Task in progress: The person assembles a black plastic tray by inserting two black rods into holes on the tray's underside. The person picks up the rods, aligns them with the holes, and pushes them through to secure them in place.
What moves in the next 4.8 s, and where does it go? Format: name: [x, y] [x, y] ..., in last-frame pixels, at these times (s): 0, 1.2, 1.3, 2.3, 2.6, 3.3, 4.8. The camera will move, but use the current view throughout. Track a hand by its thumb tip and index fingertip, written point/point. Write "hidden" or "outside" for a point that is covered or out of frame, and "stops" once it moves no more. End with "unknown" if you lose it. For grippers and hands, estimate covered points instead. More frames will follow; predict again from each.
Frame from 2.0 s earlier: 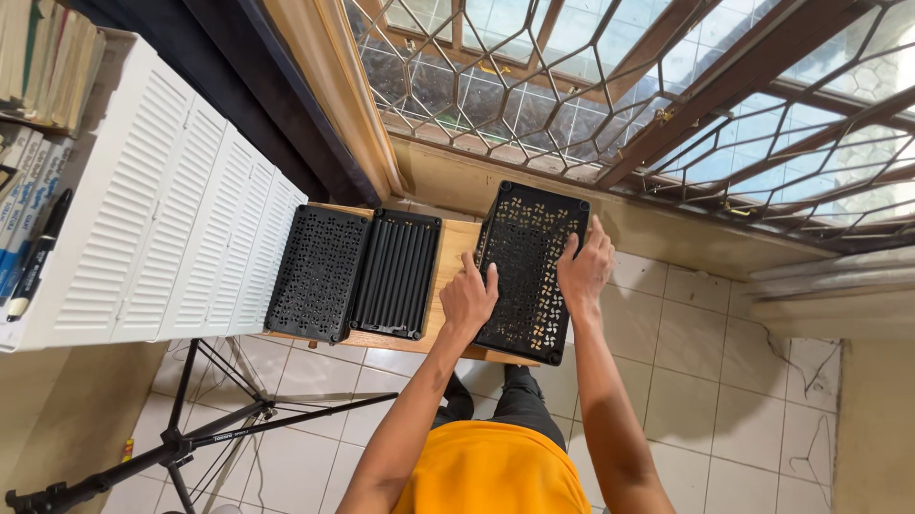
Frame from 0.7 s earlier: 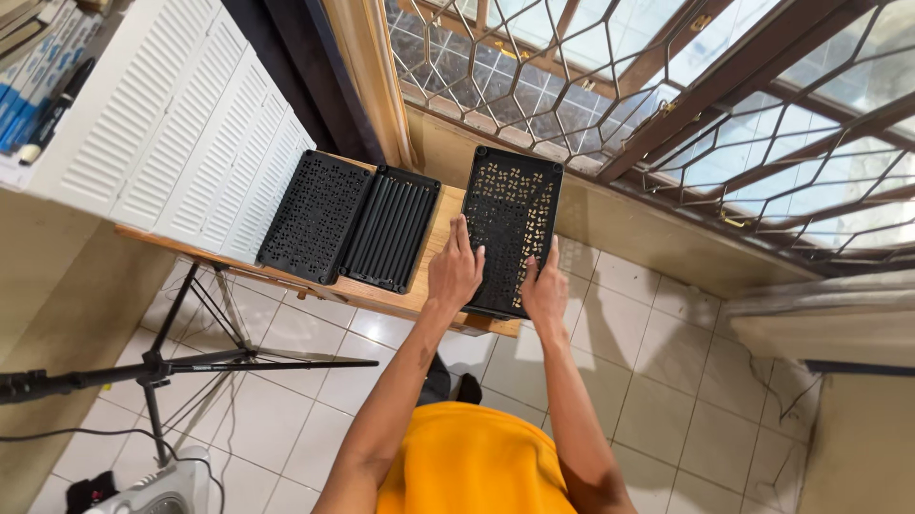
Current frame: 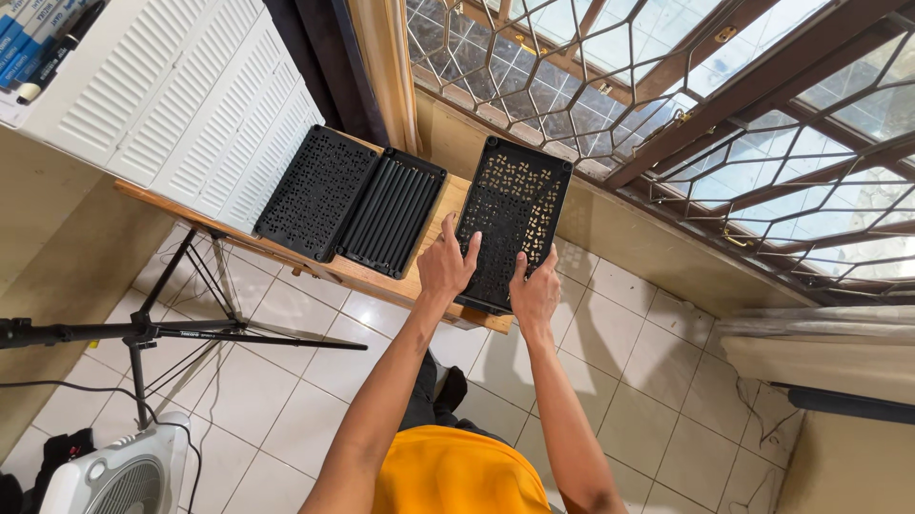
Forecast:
left hand: [478, 235]/[450, 213] [480, 171]/[467, 176] [483, 158]/[467, 158] [512, 117]/[503, 137] [508, 120]/[491, 140] [505, 114]/[496, 142] [480, 236]/[475, 219]
right hand: [522, 256]/[551, 244] [562, 197]/[554, 209] [567, 185]/[563, 195] [558, 133]/[548, 153] [554, 141]/[560, 159] [564, 144]/[567, 159] [517, 244]/[522, 228]

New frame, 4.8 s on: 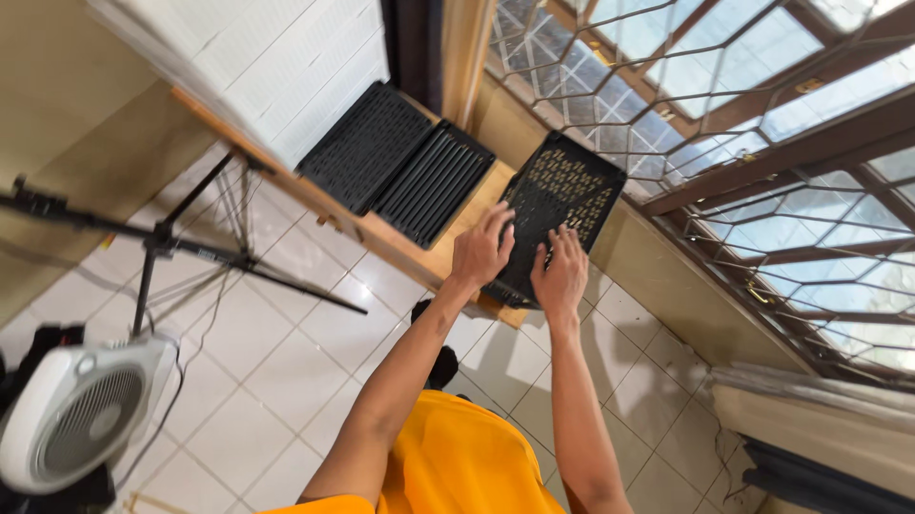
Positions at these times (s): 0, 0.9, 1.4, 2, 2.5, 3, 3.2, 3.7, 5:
black plastic tiered tray rack: [550, 221] [534, 210] stops
black rod: hidden hidden hidden hidden [426, 157] [436, 141] [435, 131] [481, 191] [591, 316]
black rod: hidden hidden hidden hidden [389, 134] [401, 120] [389, 110] [426, 176] [531, 241]
left hand: [511, 229]/[511, 211] [378, 247]/[378, 245] [370, 204]/[369, 197] [391, 197]/[385, 173] [400, 195]/[394, 181] [413, 183]/[410, 170] [409, 183]/[407, 166] [445, 249]/[453, 223] [517, 305]/[527, 306]
right hand: [544, 246]/[553, 232] [421, 221]/[427, 199] [410, 220]/[421, 199] [408, 217]/[417, 205] [402, 200]/[412, 192] [411, 186]/[417, 172] [411, 194]/[425, 176] [444, 256]/[458, 233] [533, 323]/[533, 307]

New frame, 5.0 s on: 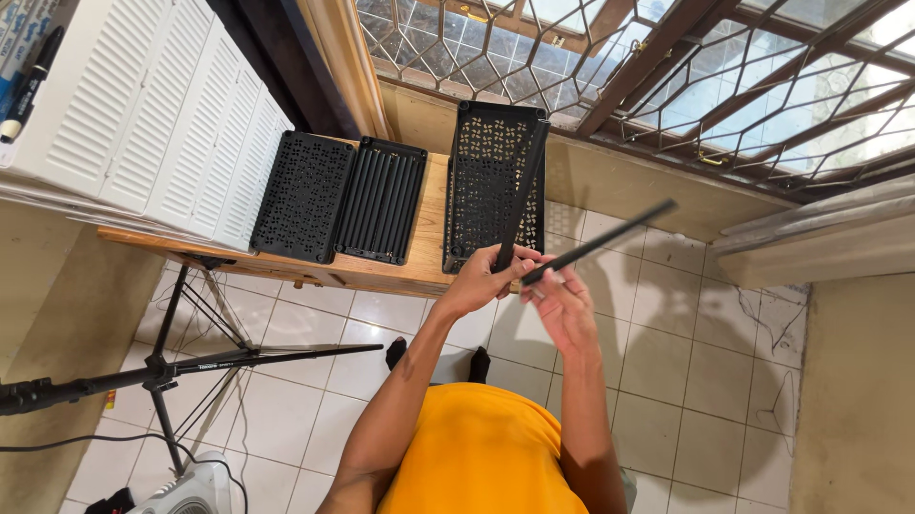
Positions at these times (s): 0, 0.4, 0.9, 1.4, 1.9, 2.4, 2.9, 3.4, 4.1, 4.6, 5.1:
black rod: [598, 243] [645, 250] [603, 242] [593, 237] [585, 239] [577, 237] [575, 244] stops
black rod: [522, 194] [540, 202] [545, 199] [543, 196] [513, 171] stops
left hand: [530, 264]/[538, 261] [518, 252]/[516, 248] [513, 233]/[531, 209] [519, 244]/[526, 218] [548, 259]/[547, 249] [545, 264]/[541, 248] [543, 266]/[542, 249] [533, 273]/[542, 249] stops
right hand: [551, 274]/[543, 260] [567, 258]/[580, 246] [555, 255]/[560, 244] [548, 253]/[555, 243] [547, 254]/[553, 242] [558, 244]/[567, 231] [594, 230]/[602, 213] [610, 220]/[600, 227] [612, 219]/[598, 242] [606, 219]/[591, 226] [580, 200]/[603, 240]

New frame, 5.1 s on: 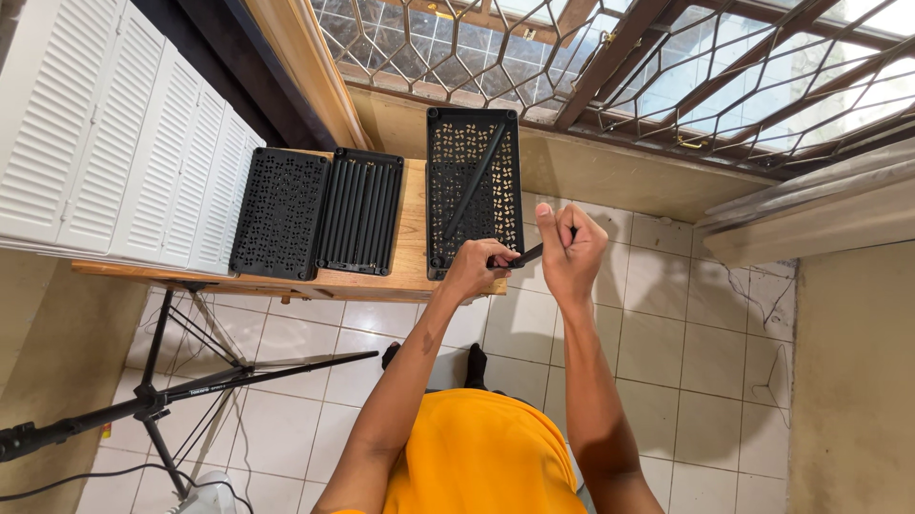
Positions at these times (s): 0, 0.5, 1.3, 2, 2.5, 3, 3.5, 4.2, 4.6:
right hand: [543, 205]/[570, 244] [550, 231]/[580, 246] [538, 230]/[555, 223] [565, 209]/[554, 238] [554, 211]/[559, 247] [545, 224]/[571, 244] [546, 227]/[550, 248] [536, 226]/[560, 256] [532, 225]/[561, 248]

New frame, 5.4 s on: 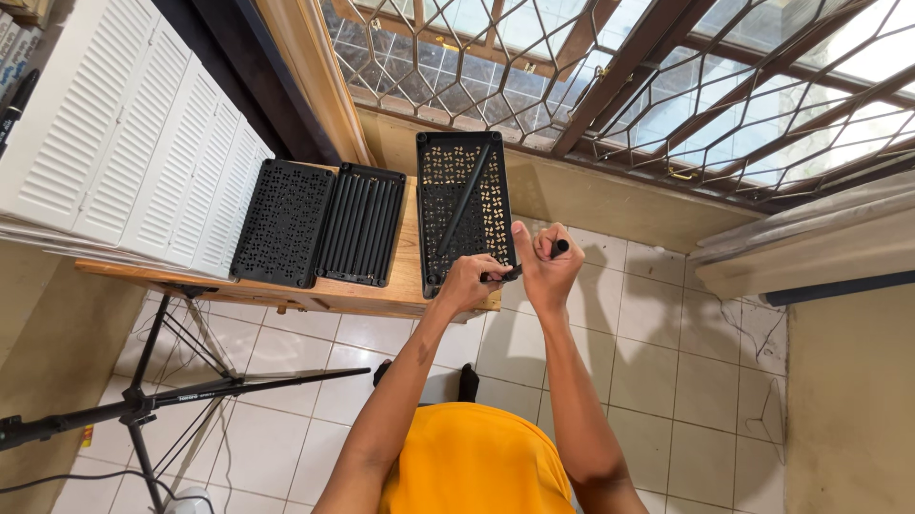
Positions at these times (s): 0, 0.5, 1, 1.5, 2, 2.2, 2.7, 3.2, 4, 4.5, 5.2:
left hand: [501, 284]/[511, 268] [501, 286]/[513, 269] [500, 284]/[510, 268] [500, 285]/[511, 268] [501, 287]/[512, 270] [502, 288]/[513, 271] [502, 289]/[511, 271] [501, 289]/[510, 270] [503, 286]/[512, 270] [501, 289]/[510, 272] [457, 239]/[453, 229]
right hand: [519, 225]/[546, 256] [534, 228]/[550, 265] [525, 237]/[555, 263] [528, 240]/[538, 245] [535, 235]/[537, 267] [532, 235]/[536, 266] [521, 246]/[545, 266] [542, 231]/[546, 258] [553, 225]/[552, 259] [546, 235]/[561, 264] [546, 231]/[555, 222]

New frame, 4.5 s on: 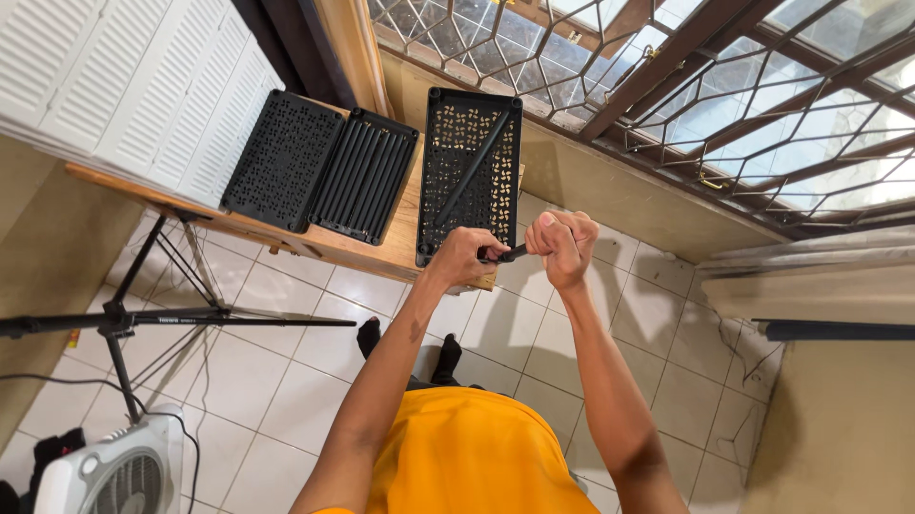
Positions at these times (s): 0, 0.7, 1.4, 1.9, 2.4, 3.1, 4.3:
black plastic tiered tray rack: [470, 177] [463, 173] [450, 174] [426, 170] [434, 166] [423, 162] [454, 169]
black rod: [473, 167] [467, 161] [459, 154] [444, 204] [433, 210] [418, 214] [409, 216]
left hand: [495, 265]/[507, 249] [457, 204]/[455, 193] [445, 203]/[443, 187] [404, 229]/[415, 212] [402, 243]/[410, 224] [407, 238]/[408, 220] [418, 227]/[417, 227]
right hand: [549, 215]/[560, 248] [550, 211]/[561, 202] [456, 251]/[473, 241] [428, 193]/[427, 185] [415, 195]/[411, 194] [404, 202]/[407, 195] [444, 250]/[449, 249]

